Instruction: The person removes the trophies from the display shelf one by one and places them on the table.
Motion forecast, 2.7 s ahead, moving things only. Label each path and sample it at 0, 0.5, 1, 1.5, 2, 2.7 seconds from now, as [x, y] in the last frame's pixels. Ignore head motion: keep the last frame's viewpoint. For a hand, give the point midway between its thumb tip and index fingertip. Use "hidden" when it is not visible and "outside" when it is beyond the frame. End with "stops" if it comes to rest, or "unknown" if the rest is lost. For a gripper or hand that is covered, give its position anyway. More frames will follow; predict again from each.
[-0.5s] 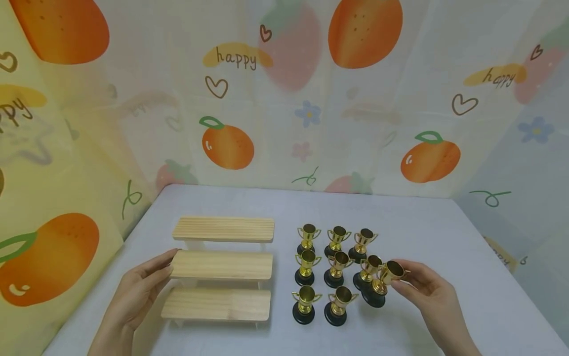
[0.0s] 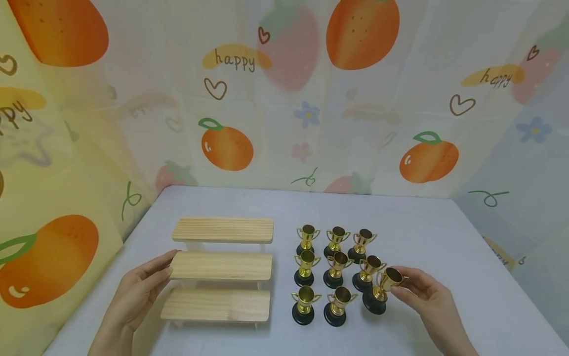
small gold trophy with black base: [381, 290] [376, 297] [374, 301] [373, 302] stops
right hand: [384, 274] [378, 282] [373, 288] stops

